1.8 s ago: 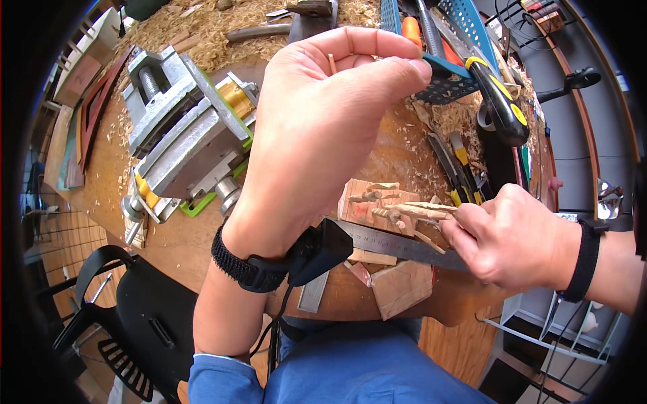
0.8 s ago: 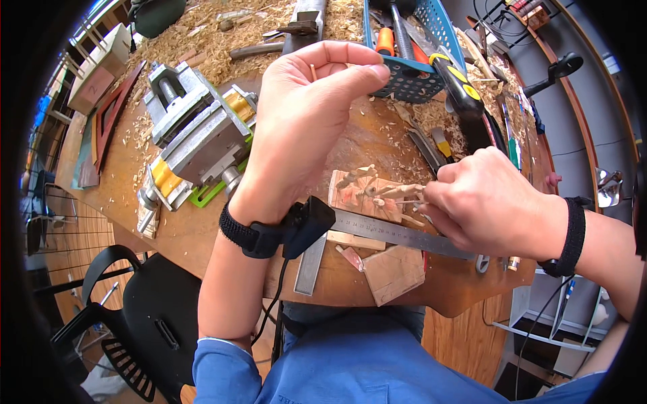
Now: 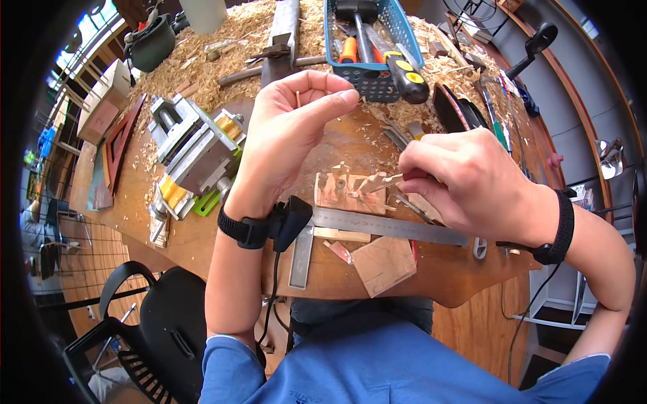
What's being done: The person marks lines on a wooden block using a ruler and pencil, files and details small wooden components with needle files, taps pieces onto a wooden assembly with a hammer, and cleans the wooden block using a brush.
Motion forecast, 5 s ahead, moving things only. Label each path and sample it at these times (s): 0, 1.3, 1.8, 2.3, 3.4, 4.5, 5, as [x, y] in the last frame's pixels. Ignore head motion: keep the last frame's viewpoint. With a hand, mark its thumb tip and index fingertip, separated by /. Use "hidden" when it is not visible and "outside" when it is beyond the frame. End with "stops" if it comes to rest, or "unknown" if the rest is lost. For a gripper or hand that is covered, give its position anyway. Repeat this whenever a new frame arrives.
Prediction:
small carved wooden piece with holes and peg: [298, 100] [332, 110] [318, 111] [315, 114] [295, 97] [292, 95] hidden
thin red-handled needle file: [396, 182] [453, 202] [435, 194] [405, 188] [386, 191] stops
left hand: [352, 95]/[350, 91] [325, 83]/[351, 76] [314, 87]/[350, 80] [316, 85]/[355, 83] [288, 78]/[331, 83] [282, 79]/[324, 83] [298, 75]/[338, 88]
right hand: [420, 188]/[423, 179] [452, 200]/[462, 194] [432, 194]/[447, 184] [419, 199]/[424, 185] [418, 192]/[406, 182] [421, 200]/[404, 188] [421, 199]/[428, 193]

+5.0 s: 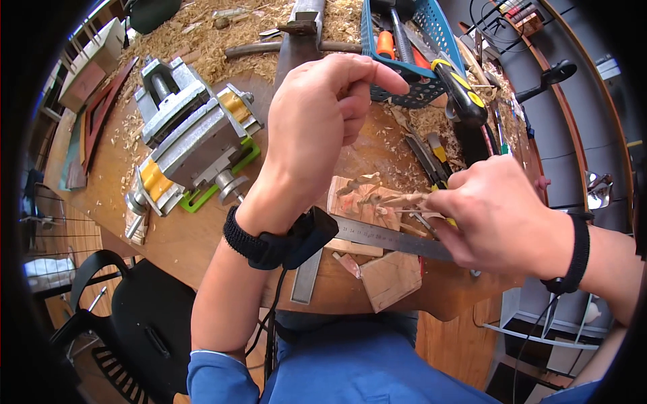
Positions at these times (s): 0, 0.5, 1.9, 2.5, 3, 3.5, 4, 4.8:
small carved wooden piece with holes and peg: hidden hidden hidden [512, 223] [493, 194] [467, 190] [466, 187] hidden
thin red-handled needle file: [420, 211] [434, 213] hidden hidden [479, 218] [479, 218] [479, 218] hidden
claw hammer with wooden handle: hidden hidden hidden [575, 257] [575, 257] [534, 224] [540, 222] [540, 231]
right hand: [456, 224]/[463, 219] [459, 218]/[458, 212] [490, 206]/[497, 204] [524, 219]/[526, 218] [564, 214]/[562, 207] [518, 230]/[520, 231] [525, 223]/[526, 224] [501, 248]/[503, 242]

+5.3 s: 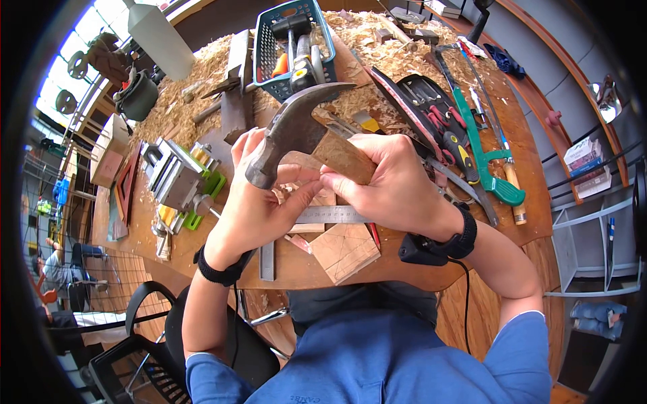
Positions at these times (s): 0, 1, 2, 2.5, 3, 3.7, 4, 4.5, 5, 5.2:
claw hammer with wooden handle: [332, 149] [333, 170] [330, 159] [326, 160] [324, 161] [322, 162] [322, 163] [321, 162] [330, 156] [377, 148]
left hand: [314, 193]/[310, 179] [315, 192]/[313, 168] [301, 193]/[311, 183] [301, 193]/[311, 185] [296, 197]/[310, 184] [296, 198]/[308, 184] [295, 199]/[309, 184] [294, 198]/[310, 181] [295, 199]/[312, 179] [300, 197]/[309, 182]
right hand: [332, 178]/[331, 170] [334, 183]/[338, 183] [328, 176]/[333, 167] [327, 176]/[328, 165] [328, 176]/[329, 171] [328, 172]/[332, 174] [328, 172]/[329, 175] [326, 173]/[328, 172] [333, 173]/[336, 164] [370, 168]/[377, 155]

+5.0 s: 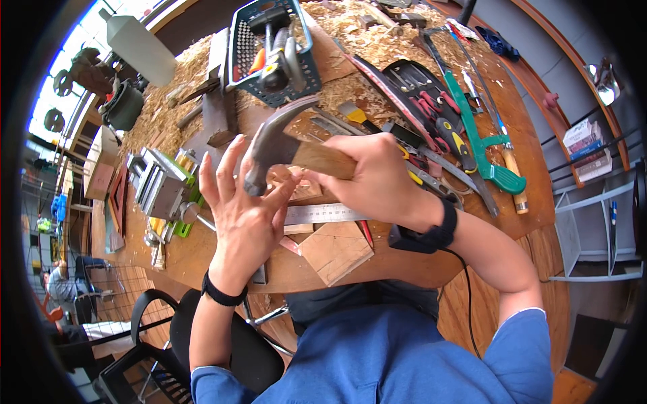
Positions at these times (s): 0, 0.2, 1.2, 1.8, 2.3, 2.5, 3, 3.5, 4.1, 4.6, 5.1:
claw hammer with wooden handle: [308, 155] [374, 140] [353, 147] [350, 148] [349, 150] [347, 145] [434, 91] [456, 99] [443, 118] [454, 129] [500, 119]
left hand: [279, 201]/[295, 179] [283, 198]/[292, 182] [282, 199]/[293, 183] [282, 198]/[290, 188] [282, 198]/[293, 184] [282, 198]/[294, 182] [276, 192]/[293, 174] [290, 177]/[293, 169] [290, 172]/[290, 169] [225, 178]/[223, 166] [239, 212]/[216, 147]
right hand: [315, 172]/[318, 161] [352, 165]/[360, 150] [362, 171]/[351, 143] [359, 168]/[351, 138] [362, 169]/[352, 139] [362, 167]/[352, 135] [430, 128]/[423, 104] [460, 128]/[445, 113] [446, 146]/[433, 128] [462, 152]/[453, 131] [502, 126]/[496, 112]

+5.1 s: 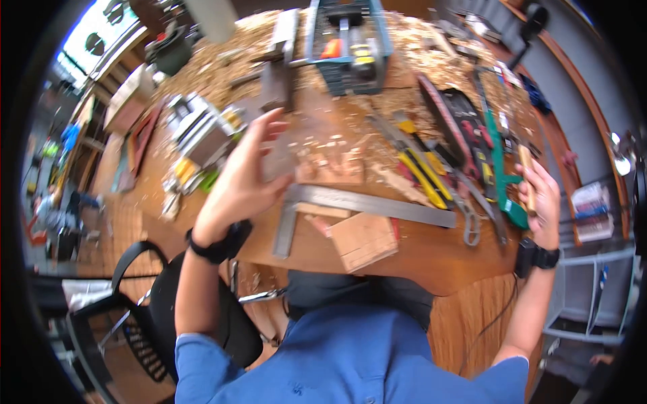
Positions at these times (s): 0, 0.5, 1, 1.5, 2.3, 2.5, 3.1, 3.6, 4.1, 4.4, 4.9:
claw hammer with wooden handle: [526, 162] [515, 160] [509, 161] stops
wooden base with carved figures: [331, 166] [328, 166] [322, 144] [311, 122] stops
steel try square ruler: [362, 203] [362, 203] [362, 203] [362, 203] [351, 192] [343, 182] [345, 186] [357, 192] stops
small pointed reddish wooden piece: [319, 224] [319, 224] [319, 224] [319, 224] [319, 224] [319, 224] [313, 205] [396, 150] [396, 140] [387, 138] [392, 143]
pale flat wooden strip: [323, 210] [323, 210] [323, 210] [323, 210] [321, 201] [307, 187] [318, 186] hidden hidden hidden hidden
left hand: [286, 179]/[284, 111] [301, 184]/[301, 120] [300, 164]/[286, 106] [289, 139]/[261, 91] [303, 210]/[307, 196] [293, 199]/[299, 186] [306, 207]/[302, 201] [388, 156]/[384, 138] [389, 158]/[386, 156] [378, 156]/[370, 150] [380, 163]/[369, 155]
right hand: [527, 168]/[524, 155] [517, 165]/[514, 153] [501, 184]/[510, 158] [504, 185]/[513, 163] [401, 159]/[393, 148] [397, 146]/[389, 139] [404, 146]/[396, 142] [400, 160]/[393, 154] [395, 149]/[390, 148] [389, 150]/[389, 155] [403, 150]/[392, 151]

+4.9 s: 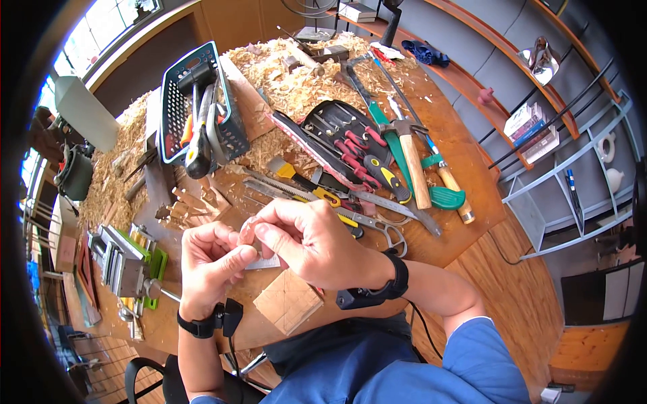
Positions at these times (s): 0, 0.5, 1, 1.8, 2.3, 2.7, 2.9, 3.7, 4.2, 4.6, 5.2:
small pointed reddish wooden piece: [248, 231] [247, 231] [243, 225] [239, 223] [238, 223] [236, 219] [238, 214] [229, 208] stops
flat red-handled needle file: hidden hidden hidden [337, 200] [339, 205] [342, 206] [352, 207] [274, 211] [269, 221] [266, 216] [266, 214]
left hand: [250, 251]/[238, 246] [246, 252]/[233, 247] [248, 246]/[236, 243] [247, 240]/[240, 237] [246, 239]/[241, 236] [247, 230]/[241, 229] [248, 225]/[246, 221] [235, 217]/[242, 216] stops
right hand: [261, 232]/[255, 234] [269, 301]/[288, 294] [310, 256]/[321, 255] [350, 216]/[346, 209] [352, 213]/[352, 210] [355, 217]/[355, 207] [364, 211]/[360, 206] [283, 213]/[274, 206] [287, 226]/[263, 210] [291, 222]/[263, 210] [293, 224]/[259, 213]

